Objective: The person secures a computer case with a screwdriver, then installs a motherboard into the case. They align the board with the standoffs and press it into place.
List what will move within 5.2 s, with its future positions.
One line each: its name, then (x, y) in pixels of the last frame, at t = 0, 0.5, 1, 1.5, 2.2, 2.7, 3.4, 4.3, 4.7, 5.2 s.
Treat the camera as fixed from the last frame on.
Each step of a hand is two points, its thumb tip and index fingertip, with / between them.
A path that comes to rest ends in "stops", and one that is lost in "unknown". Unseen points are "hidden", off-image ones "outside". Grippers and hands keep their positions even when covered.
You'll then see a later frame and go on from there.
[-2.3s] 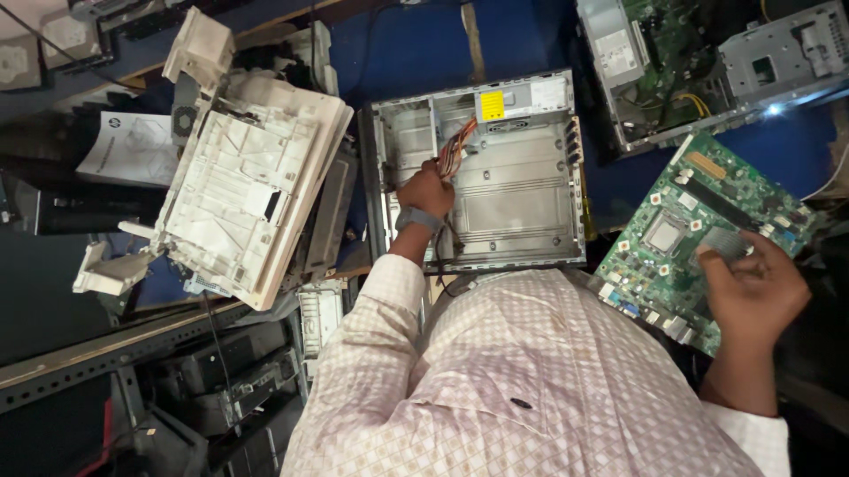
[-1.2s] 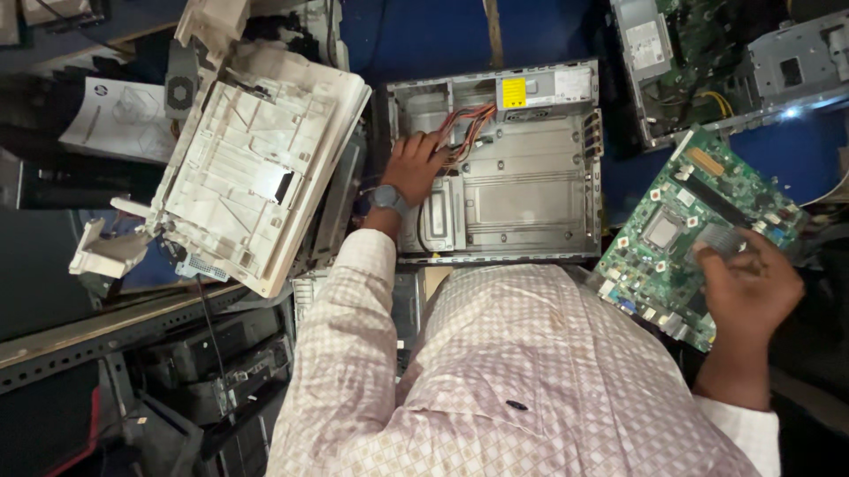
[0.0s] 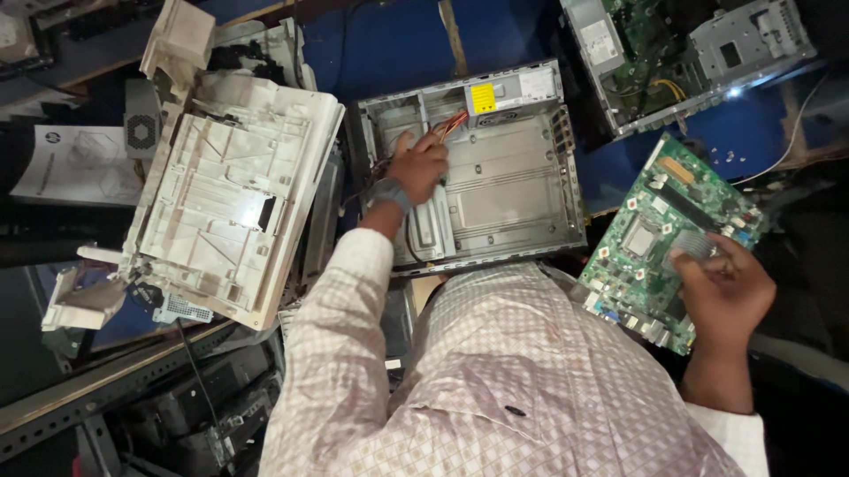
green motherboard: (674, 242) (657, 236) (657, 236) (550, 201) (496, 200) (505, 193) (466, 195) (508, 198) (496, 195) (509, 186)
bundle of red and orange power cables: (427, 143) (416, 153) (419, 156) (398, 168) stops
left hand: (428, 177)/(440, 175) (410, 194)/(404, 180) (409, 188)/(408, 177) (451, 233)/(455, 210) (453, 265)/(440, 232) (454, 258)/(438, 224) (456, 244)/(460, 232) (471, 215)/(475, 208) (445, 220)/(436, 204) (430, 239)/(418, 221)
right hand: (679, 253)/(701, 240) (660, 247)/(683, 233) (660, 248)/(686, 229) (552, 206)/(572, 179) (478, 208)/(498, 176) (487, 199)/(505, 167) (505, 219)/(455, 198) (498, 212)/(509, 181) (477, 211)/(491, 182) (489, 207)/(505, 180)

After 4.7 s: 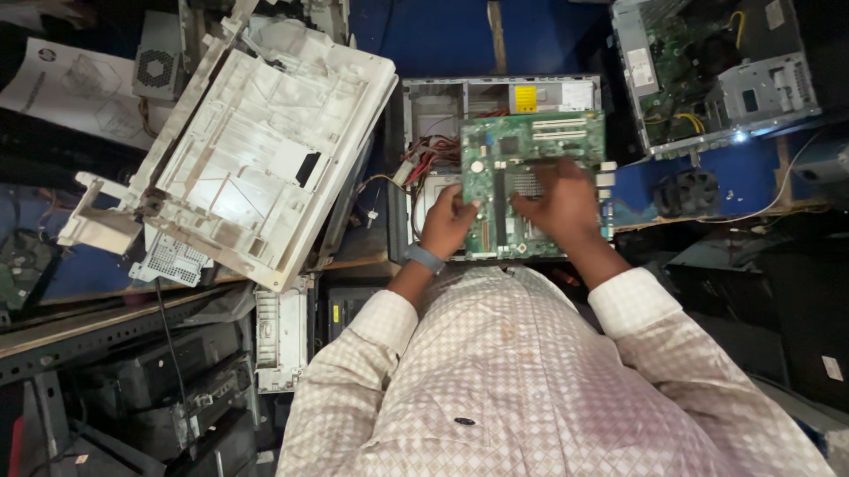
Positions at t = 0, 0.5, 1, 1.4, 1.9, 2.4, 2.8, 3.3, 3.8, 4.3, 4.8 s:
green motherboard: (535, 187) (547, 181) (546, 186) (542, 174) (532, 177) (529, 183) (527, 186) (529, 184) (526, 181) (517, 186) (518, 189)
left hand: (477, 206)/(468, 190) (458, 223)/(448, 203) (449, 221)/(443, 202) (446, 223)/(443, 206) (450, 224)/(448, 208) (449, 224)/(447, 208) (448, 224)/(446, 208) (451, 222)/(448, 210) (457, 222)/(455, 205) (513, 209)/(520, 176) (517, 206)/(521, 184)
right hand: (517, 199)/(535, 172) (523, 198)/(542, 174) (516, 198)/(538, 179) (507, 187)/(529, 165) (496, 199)/(514, 175) (498, 197)/(511, 172) (501, 197)/(514, 172) (502, 198)/(514, 173) (504, 200)/(518, 171) (580, 202)/(598, 185) (581, 198)/(590, 205)

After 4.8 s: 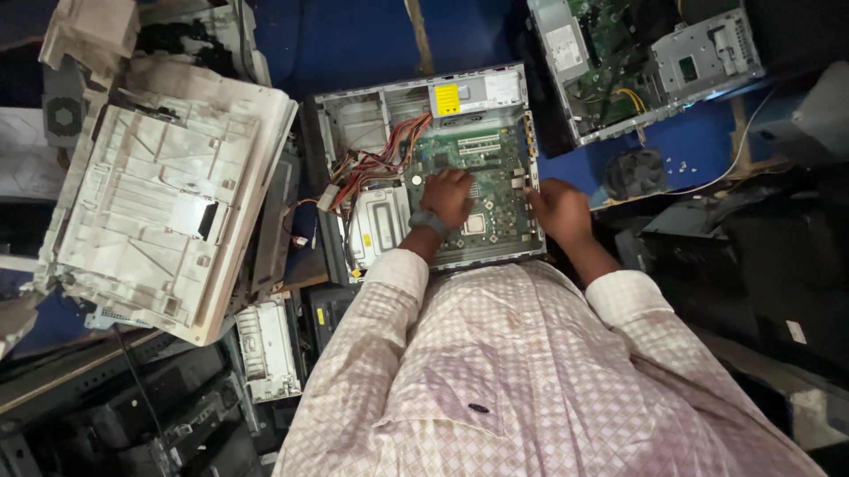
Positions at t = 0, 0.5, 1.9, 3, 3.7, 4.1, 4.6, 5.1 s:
green motherboard: (470, 186) (474, 178) (475, 180) (475, 182) (478, 176) (483, 180) stops
left hand: (471, 202)/(472, 180) (471, 198)/(474, 177) (476, 198)/(477, 177) (477, 197)/(479, 182) (478, 195)/(482, 169) (519, 236)/(519, 223) (531, 237)/(532, 231) (533, 237)/(534, 231)
right hand: (528, 190)/(539, 195) (531, 191)/(544, 200) (530, 188)/(550, 200) (529, 191)/(549, 202) (537, 192)/(544, 194) (543, 213)/(545, 203) (551, 214)/(555, 209) (549, 214)/(553, 209)

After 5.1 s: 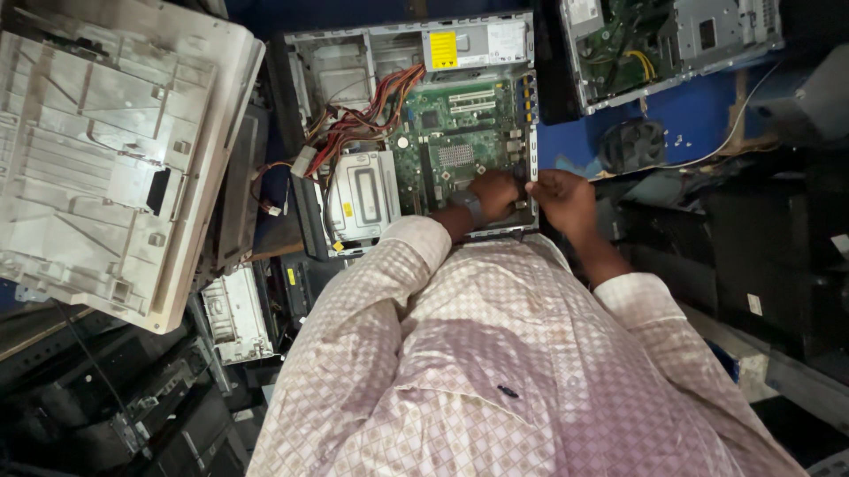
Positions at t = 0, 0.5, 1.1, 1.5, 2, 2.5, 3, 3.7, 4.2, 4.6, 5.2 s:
left hand: (511, 209)/(513, 202) (454, 163)/(453, 138) (456, 163)/(466, 143) (459, 171)/(463, 139) (461, 167)/(464, 141) (464, 166)/(473, 135) (465, 171)/(476, 155) (496, 186)/(507, 163) (509, 173)/(512, 165) (509, 166)/(515, 157) (512, 172)/(512, 165)

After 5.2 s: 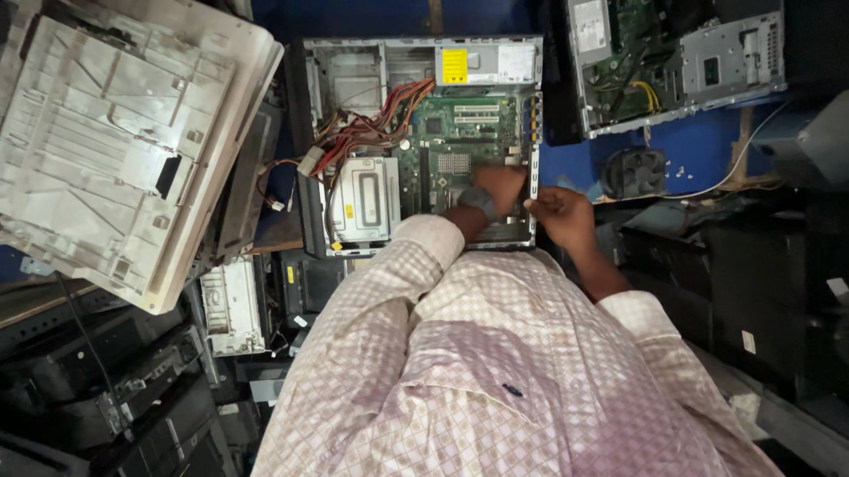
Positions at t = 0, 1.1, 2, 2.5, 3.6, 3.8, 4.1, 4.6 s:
left hand: (517, 187)/(519, 181) (531, 191)/(524, 186) (527, 201)/(531, 183) (526, 209)/(536, 182) (521, 209)/(529, 176) (473, 183)/(476, 148) (455, 161)/(460, 147) (458, 170)/(462, 155)

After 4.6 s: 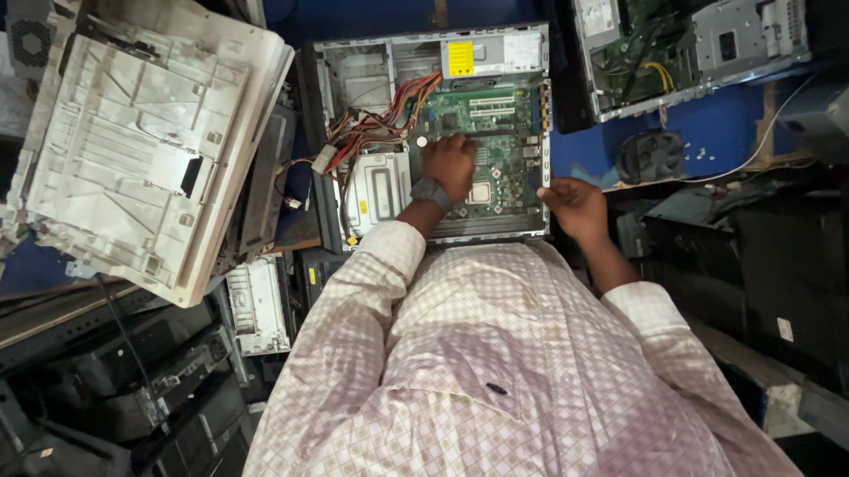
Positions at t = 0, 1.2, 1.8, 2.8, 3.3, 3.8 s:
left hand: (470, 169)/(474, 153) (469, 169)/(470, 150) (467, 168)/(470, 150) (464, 167)/(471, 148) (439, 171)/(446, 153) (448, 175)/(450, 153)
right hand: (541, 193)/(545, 191) (531, 191)/(540, 195) (523, 180)/(538, 173) (515, 146)/(541, 130) stops

